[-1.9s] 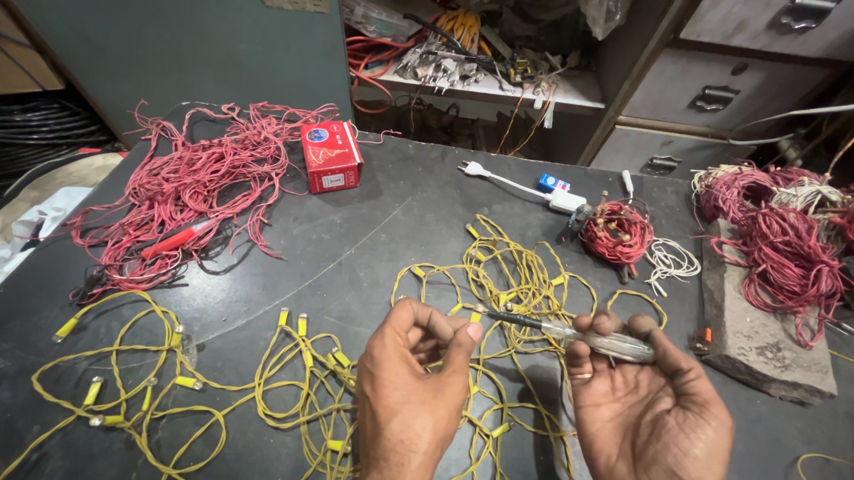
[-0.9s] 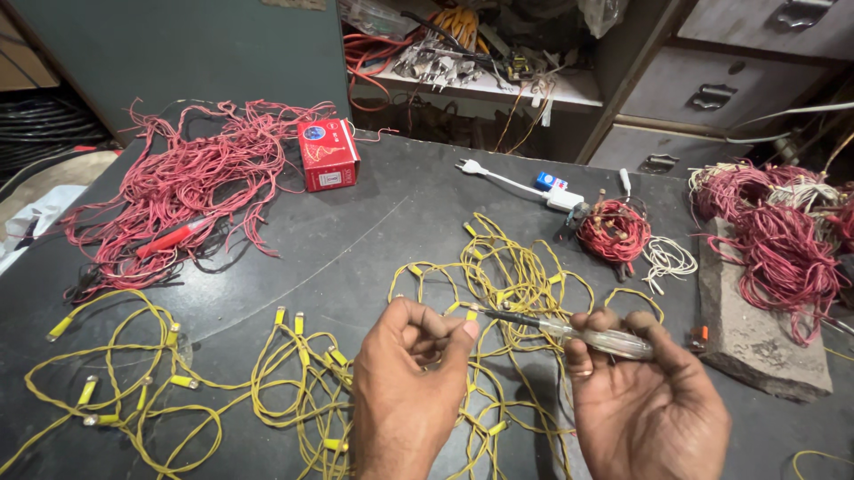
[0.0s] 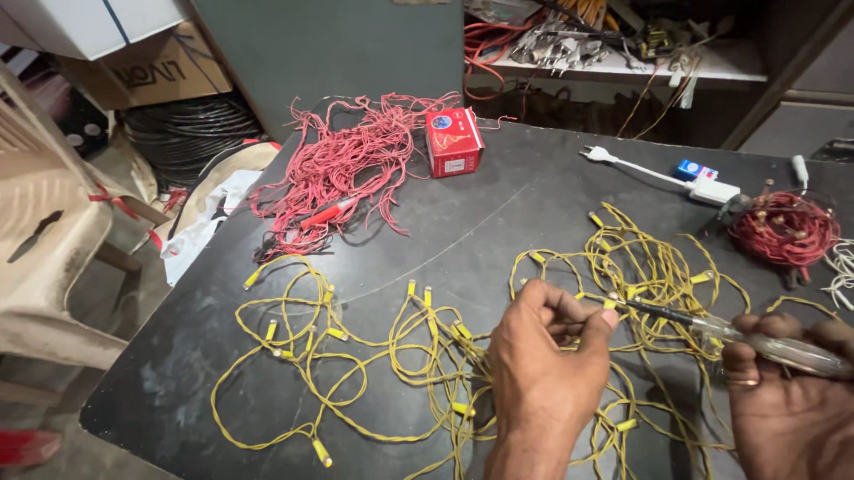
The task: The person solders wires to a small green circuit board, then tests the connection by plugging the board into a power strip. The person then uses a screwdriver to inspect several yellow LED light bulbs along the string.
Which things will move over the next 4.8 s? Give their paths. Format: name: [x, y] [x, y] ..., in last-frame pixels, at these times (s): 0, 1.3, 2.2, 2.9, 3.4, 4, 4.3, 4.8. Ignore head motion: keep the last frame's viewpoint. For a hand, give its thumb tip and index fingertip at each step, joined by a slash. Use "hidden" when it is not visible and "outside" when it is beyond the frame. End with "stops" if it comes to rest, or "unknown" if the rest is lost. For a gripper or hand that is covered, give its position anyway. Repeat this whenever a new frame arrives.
clear-handled tester screwdriver: [731, 332] [721, 331] [776, 353] [840, 370] [838, 366] [846, 367] [816, 361] [750, 356]
yellow LED light string: [608, 307] [604, 308] [614, 324] [627, 403] [613, 421] [613, 419] [609, 351] [600, 329]
left hand: [610, 316]/[580, 320] [602, 318]/[568, 320] [615, 331]/[584, 331] [616, 409]/[611, 388] [619, 439]/[607, 392] [614, 431]/[607, 384] [621, 360]/[572, 317] [612, 335]/[555, 305]
right hand: [851, 369]/[823, 360] outside/[827, 326] outside outside outside outside outside outside

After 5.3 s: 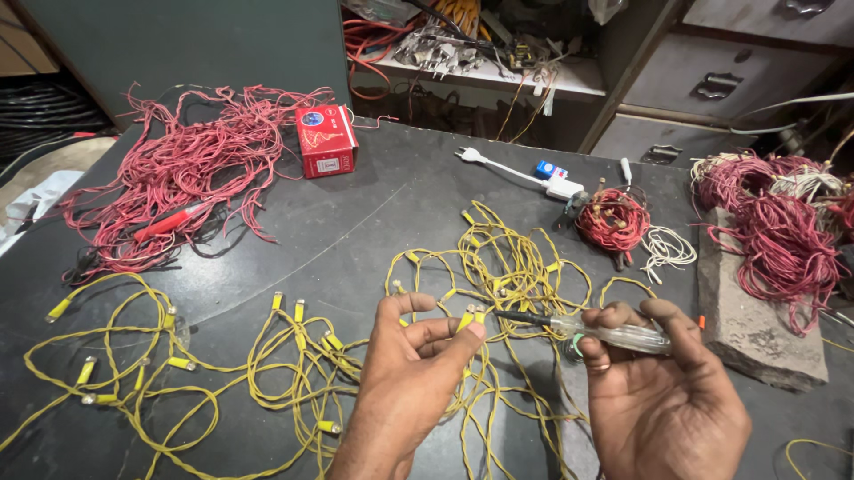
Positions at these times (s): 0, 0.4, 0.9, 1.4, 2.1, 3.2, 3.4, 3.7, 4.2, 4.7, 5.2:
clear-handled tester screwdriver: [583, 328] [595, 333] [608, 372] [575, 373] [597, 368] [607, 373] [609, 371] [612, 370] [609, 371] [617, 369] [622, 365]
yellow LED light string: [471, 319] [470, 321] [478, 334] [483, 345] [518, 338] [523, 341] [525, 342] [523, 342] [524, 348] [529, 342] [533, 338]
left hand: [479, 324]/[432, 303] [479, 325]/[434, 300] [484, 344]/[444, 303] [483, 358]/[447, 307] [519, 352]/[508, 328] [516, 356]/[506, 344] [519, 355]/[505, 345] [516, 355]/[506, 347] [518, 358]/[496, 353] [516, 367]/[510, 340] [512, 359]/[505, 346]
right hand: [694, 327]/[652, 306] [719, 327]/[671, 309] [555, 335]/[551, 318] [519, 356]/[514, 338] [534, 337]/[532, 330] [545, 344]/[546, 339] [545, 348]/[546, 338] [545, 348]/[545, 341] [543, 347]/[550, 348] [556, 339]/[557, 339] [555, 330]/[553, 336]

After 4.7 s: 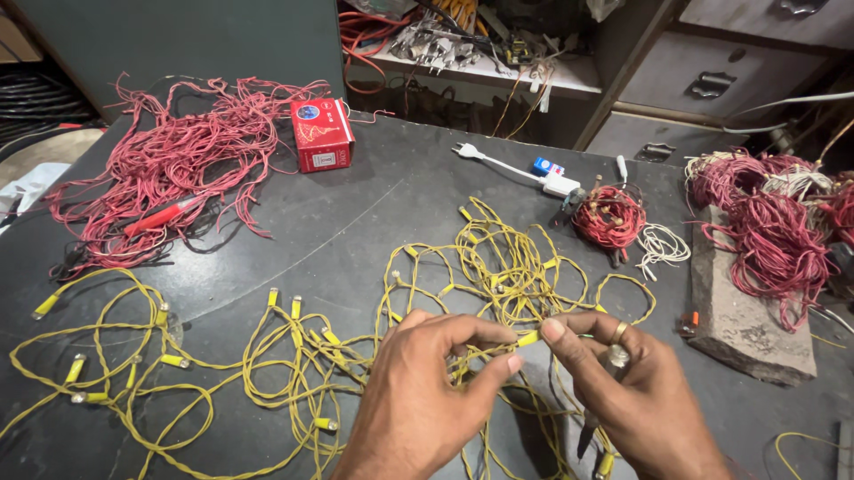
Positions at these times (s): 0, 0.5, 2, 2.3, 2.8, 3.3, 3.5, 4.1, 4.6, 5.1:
clear-handled tester screwdriver: [612, 365] [617, 361] [610, 367] [613, 366] [659, 347] [595, 319] [592, 318] [584, 321] [654, 336] [607, 370]
yellow LED light string: [526, 339] [531, 334] [527, 339] [525, 342] [513, 335] [489, 309] [485, 305] [480, 301] [484, 303] [517, 333]
left hand: [514, 363]/[508, 336] [511, 356]/[503, 342] [522, 354]/[513, 344] [517, 357]/[508, 345] [512, 345]/[503, 338] [491, 315]/[475, 309] [484, 312]/[471, 304] [482, 305]/[469, 300] [484, 315]/[472, 304] [509, 350]/[501, 337]
right hand: [552, 336]/[553, 335] [552, 327]/[550, 332] [546, 333]/[548, 337] [550, 333]/[552, 340] [753, 310]/[695, 300] [688, 322]/[663, 299] [683, 321]/[657, 297] [681, 331]/[647, 304] [770, 309]/[718, 300] [551, 342]/[544, 323]

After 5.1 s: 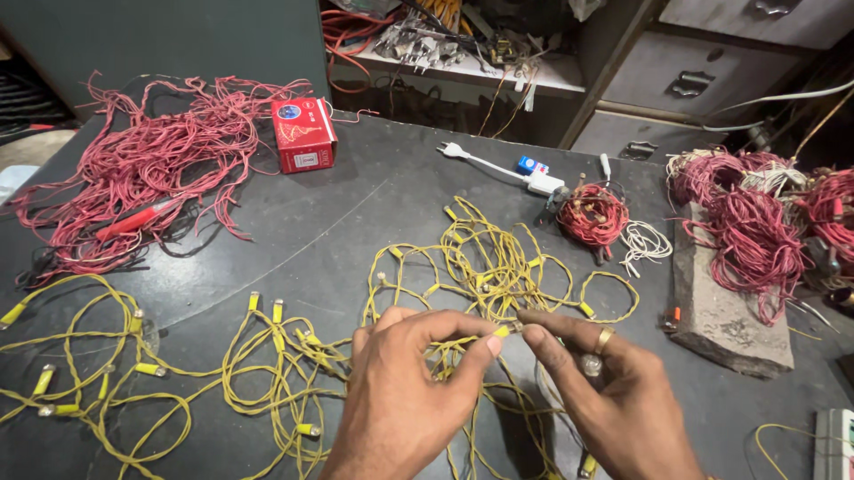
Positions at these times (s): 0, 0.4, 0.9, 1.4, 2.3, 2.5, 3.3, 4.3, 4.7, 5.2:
clear-handled tester screwdriver: [591, 367] [591, 364] [599, 365] [605, 369] [612, 375] [607, 374] [618, 400] [600, 360] [604, 361] [608, 397]
yellow LED light string: [502, 332] [504, 333] [508, 334] [514, 336] [512, 346] [510, 344] [495, 329] [511, 340] stops
right hand: [535, 340]/[529, 321] [533, 345]/[526, 320] [539, 345]/[533, 328] [544, 348]/[542, 332] [553, 358]/[543, 336] [551, 358]/[544, 337] [633, 318]/[608, 307] [549, 346]/[543, 332] [554, 349]/[548, 334] [619, 323]/[602, 311]

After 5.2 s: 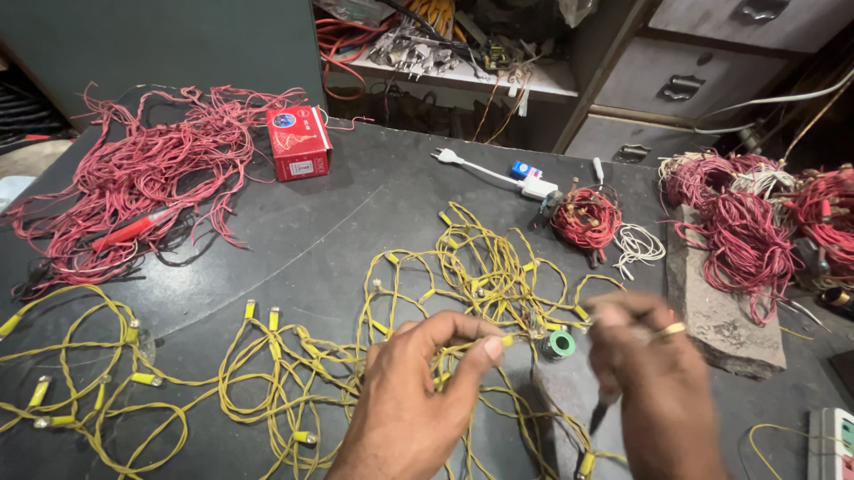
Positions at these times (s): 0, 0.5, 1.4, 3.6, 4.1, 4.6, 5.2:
clear-handled tester screwdriver: [603, 400] [645, 348] [587, 330] hidden hidden hidden [618, 372]
yellow LED light string: [506, 341] [487, 330] [476, 320] [508, 312] [505, 310] [505, 311] [498, 326]
left hand: [499, 342]/[490, 335] [480, 338]/[472, 334] [468, 326]/[455, 322] [502, 319]/[498, 322] [500, 319]/[499, 322] [500, 316]/[496, 323] [494, 327]/[483, 321]
right hand: [613, 326]/[597, 314] [747, 331]/[715, 323] [694, 333]/[669, 318] unknown

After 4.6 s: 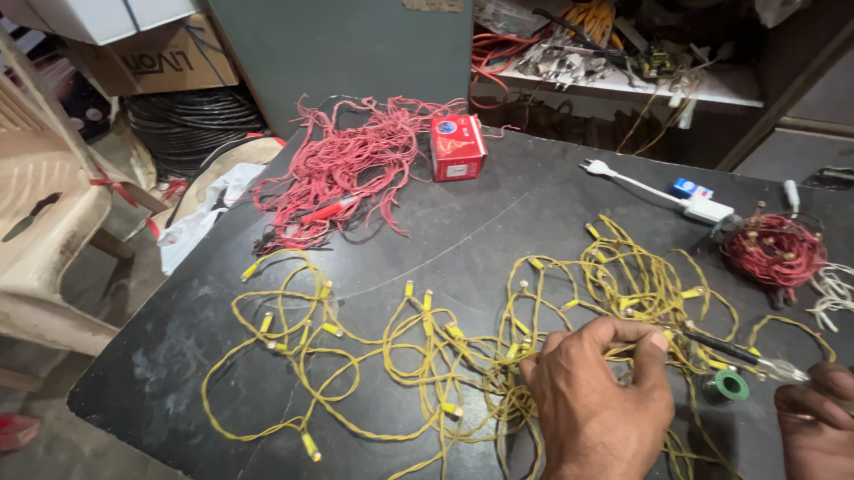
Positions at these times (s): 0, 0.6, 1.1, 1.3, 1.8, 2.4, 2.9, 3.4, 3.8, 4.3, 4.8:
clear-handled tester screwdriver: hidden [817, 434] [807, 440] [806, 441] [810, 446] [815, 445] [827, 449] [826, 447] [833, 448] [830, 450] [853, 453]
yellow LED light string: [667, 336] [656, 351] [662, 360] [665, 362] [675, 362] [680, 363] [687, 363] [682, 370] [694, 373] [682, 374] [696, 368]
left hand: [661, 341]/[652, 347] [653, 351]/[637, 342] [656, 365]/[644, 357] [655, 367]/[640, 355] [666, 366]/[648, 351] [669, 366]/[651, 355] [675, 368]/[669, 349] [663, 367]/[639, 359] [672, 380]/[645, 371] [678, 391]/[675, 364] [687, 373]/[675, 361]

